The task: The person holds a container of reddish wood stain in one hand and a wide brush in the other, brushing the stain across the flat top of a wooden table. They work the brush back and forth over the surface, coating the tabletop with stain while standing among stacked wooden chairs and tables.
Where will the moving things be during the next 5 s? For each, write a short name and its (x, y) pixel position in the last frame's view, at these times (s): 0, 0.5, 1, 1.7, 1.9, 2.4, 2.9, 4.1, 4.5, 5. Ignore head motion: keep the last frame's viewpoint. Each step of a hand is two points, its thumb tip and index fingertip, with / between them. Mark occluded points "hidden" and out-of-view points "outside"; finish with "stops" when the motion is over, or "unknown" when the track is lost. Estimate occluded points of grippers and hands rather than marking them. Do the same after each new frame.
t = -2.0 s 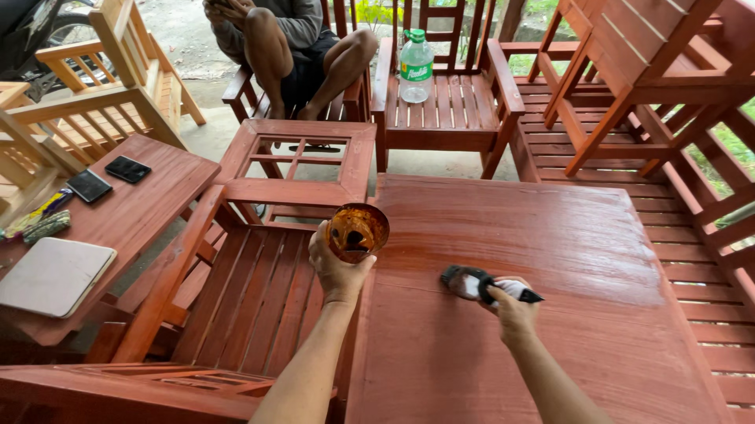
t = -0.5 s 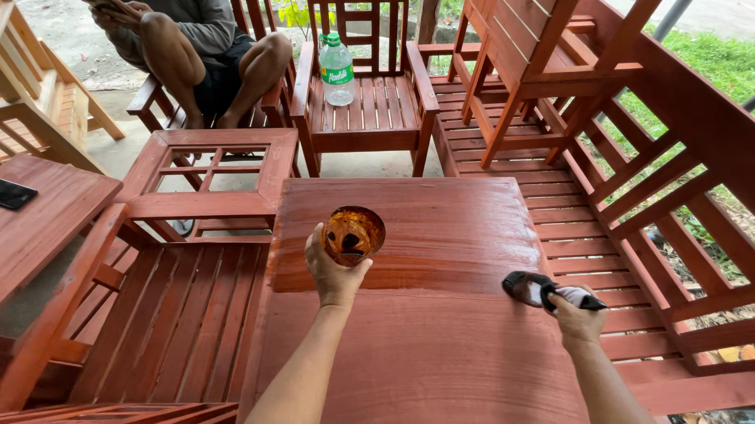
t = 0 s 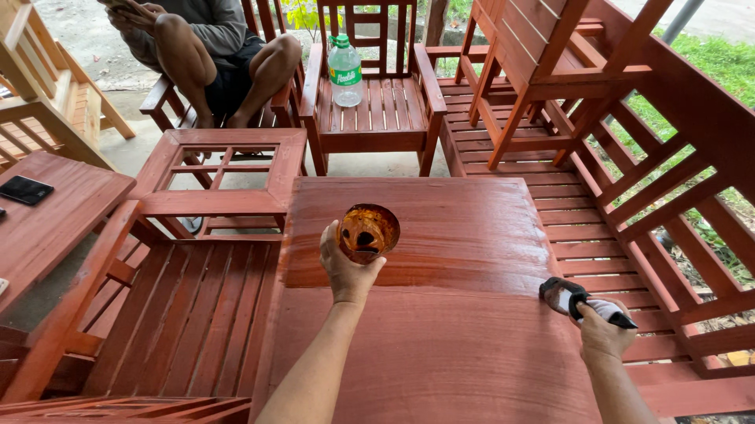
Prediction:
cut plastic stain container: (367, 234) (291, 239) (231, 246) (338, 232) (364, 232) (388, 239) (345, 240) (278, 236) (292, 233) (246, 240)
wide black-handled paintbrush: (580, 305) (429, 285) (308, 294) (455, 298) (506, 304) (593, 315) (504, 302) (389, 287) (473, 289) (296, 300)
left hand: (384, 257)/(335, 222) (309, 262)/(255, 227) (252, 267)/(192, 241) (355, 257)/(304, 221) (380, 256)/(331, 219) (403, 264)/(355, 227) (360, 264)/(310, 228) (296, 258)/(241, 225) (309, 257)/(255, 224) (265, 261)/(206, 231)
right hand: (580, 301)/(593, 299) (429, 286)/(434, 282) (308, 294)/(312, 289) (455, 298)/(461, 294) (506, 303)/(512, 301) (592, 308)/(600, 312) (499, 303)/(503, 296) (392, 287)/(394, 280) (471, 289)/(469, 286) (294, 301)/(293, 301)

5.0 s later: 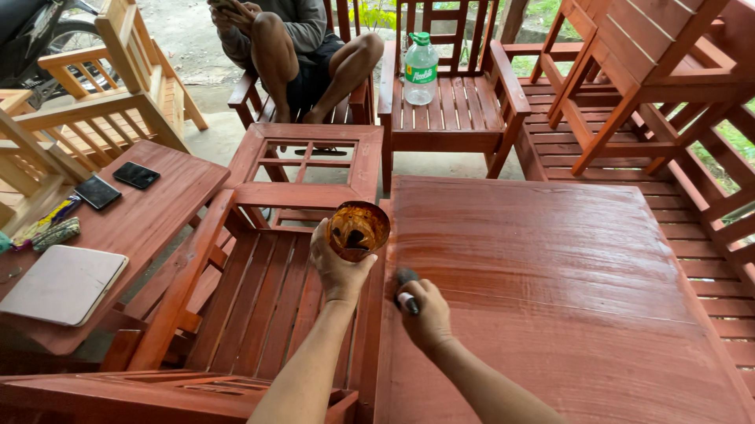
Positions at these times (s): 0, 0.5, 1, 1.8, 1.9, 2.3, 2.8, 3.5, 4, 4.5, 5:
cut plastic stain container: (357, 232) (364, 232) (442, 231) (475, 230) (464, 231) (398, 235) (366, 232) (466, 239) (500, 244) (506, 260) (504, 263)
wide black-handled paintbrush: (406, 294) (414, 279) (599, 289) (679, 290) (645, 282) (498, 262) (397, 273) (629, 306) (725, 325) (619, 272) (552, 263)
left hand: (372, 254)/(324, 221) (378, 255)/(331, 220) (455, 257)/(412, 215) (487, 256)/(444, 216) (476, 255)/(433, 215) (413, 259)/(367, 222) (380, 255)/(333, 222) (479, 266)/(435, 223) (512, 272)/(469, 229) (510, 288)/(479, 237) (509, 282)/(480, 238)
right hand: (404, 296)/(403, 296) (413, 283)/(417, 278) (596, 288)/(604, 285) (674, 291)/(681, 283) (636, 284)/(643, 278) (494, 265)/(497, 259) (395, 277)/(398, 273) (625, 310)/(633, 307) (718, 325)/(728, 323) (617, 278)/(624, 270) (546, 265)/(551, 261)

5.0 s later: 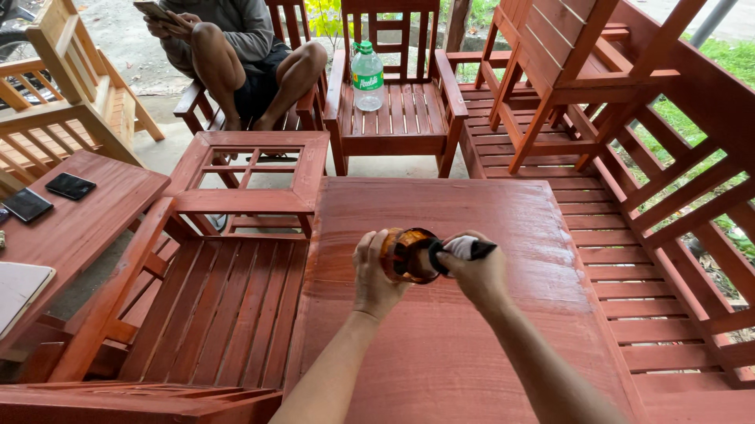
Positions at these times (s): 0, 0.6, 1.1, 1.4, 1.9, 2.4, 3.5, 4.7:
cut plastic stain container: (410, 256) (395, 259) (329, 255) (302, 249) (301, 244) (374, 246) (385, 248) (315, 250)
wide black-handled paintbrush: (446, 252) (422, 260) (432, 298) (400, 297) (359, 296) (474, 300) (603, 331) (365, 316)
left hand: (418, 273)/(384, 232) (399, 279)/(373, 235) (338, 279)/(297, 242) (317, 273)/(271, 239) (315, 268)/(267, 233) (385, 272)/(342, 233) (397, 273)/(352, 234) (330, 275)/(278, 238)
right hand: (441, 255)/(445, 250) (415, 263)/(418, 257) (437, 297)/(444, 291) (404, 296)/(410, 288) (361, 294)/(366, 288) (475, 303)/(480, 297) (604, 325)/(618, 328) (365, 319)/(369, 315)

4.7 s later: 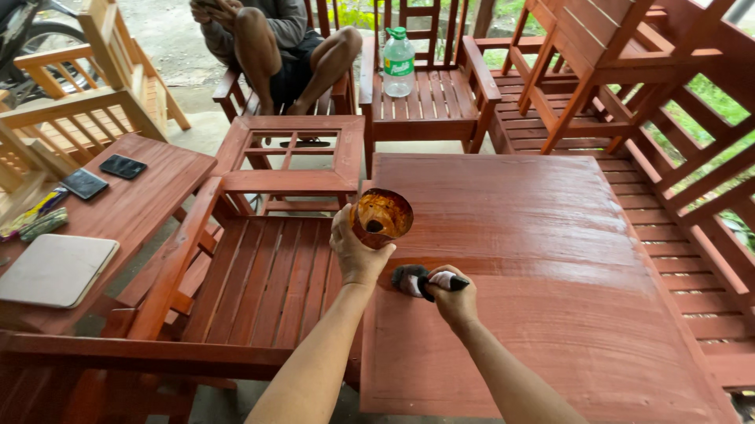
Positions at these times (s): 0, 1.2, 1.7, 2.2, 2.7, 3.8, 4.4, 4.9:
cut plastic stain container: (381, 218) (462, 219) (385, 221) (358, 218) (379, 208) (379, 202) (459, 199) (462, 198)
wide black-handled paintbrush: (426, 283) (632, 295) (456, 284) (404, 272) (576, 266) (486, 258) (654, 277) (655, 281)
left hand: (393, 243)/(348, 205) (472, 245)/(431, 206) (399, 247)/(353, 211) (374, 242)/(324, 207) (394, 234)/(347, 198) (392, 226)/(347, 190) (470, 224)/(430, 185) (473, 224)/(434, 185)
right hand: (426, 285)/(430, 281) (629, 298)/(634, 290) (454, 284)/(452, 283) (403, 274)/(405, 267) (576, 260)/(580, 258) (488, 259)/(495, 250) (658, 277)/(672, 271) (650, 284)/(655, 274)

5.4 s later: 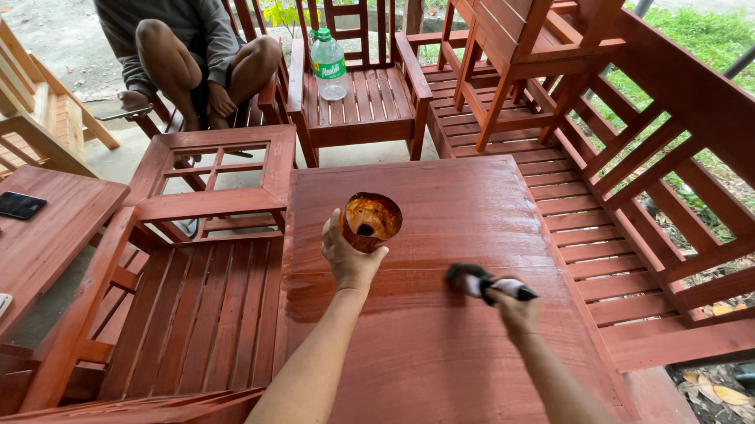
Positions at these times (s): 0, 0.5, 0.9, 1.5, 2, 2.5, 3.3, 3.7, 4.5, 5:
cut plastic stain container: (370, 221) (357, 235) (339, 248) (351, 271) (346, 265) (303, 252) (293, 253) (353, 249) (394, 244) (311, 252)
wide black-handled paintbrush: (487, 286) (537, 292) (396, 294) (363, 287) (364, 280) (418, 283) (351, 310) (486, 301) (588, 312) (402, 322)
left hand: (386, 247)/(337, 211) (374, 258)/(324, 223) (356, 272)/(304, 236) (352, 280)/(322, 244) (351, 284)/(316, 242) (316, 278)/(265, 243) (310, 278)/(255, 243) (366, 274)/(318, 236) (408, 271)/(361, 231) (327, 282)/(272, 242)
right hand: (486, 289)/(493, 282) (535, 295)/(538, 289) (396, 299)/(398, 292) (379, 297)/(363, 293) (368, 282)/(362, 280) (429, 281)/(430, 276) (354, 310)/(359, 303) (488, 300)/(495, 295) (584, 312)/(590, 308) (402, 324)/(405, 321)

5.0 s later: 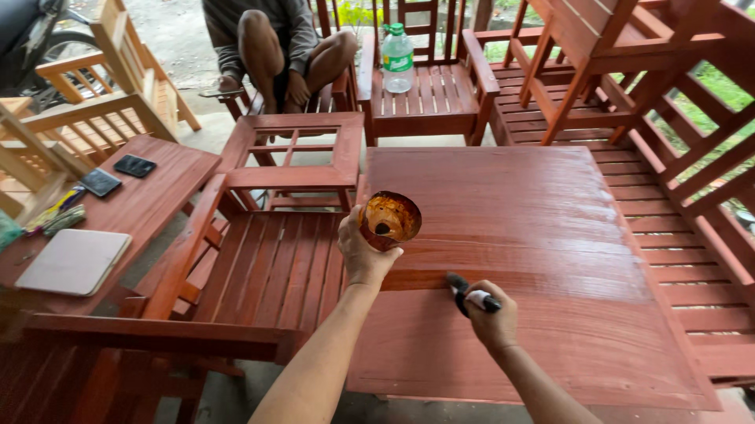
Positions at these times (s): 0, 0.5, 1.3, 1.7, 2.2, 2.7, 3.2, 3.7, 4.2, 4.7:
cut plastic stain container: (389, 220) (359, 227) (453, 228) (468, 227) (436, 222) (382, 224) (365, 231) (440, 236) (490, 244) (494, 265)
wide black-handled paintbrush: (468, 294) (380, 296) (579, 313) (673, 326) (574, 322) (419, 321) (379, 318) (523, 330) (681, 346) (575, 322)
left hand: (401, 250)/(357, 207) (372, 257)/(325, 215) (462, 260)/(422, 213) (478, 259)/(437, 212) (448, 253)/(407, 209) (393, 256)/(348, 211) (376, 263)/(333, 220) (449, 269)/(409, 221) (499, 280)/(459, 228) (500, 291)/(469, 237)
right hand: (468, 297)/(471, 294) (379, 300)/(383, 295) (582, 312)/(589, 310) (677, 321)/(687, 322) (571, 325)/(570, 321) (418, 331)/(413, 325) (379, 321)/(383, 318) (527, 332)/(531, 329) (683, 348)/(688, 345) (572, 325)/(575, 317)

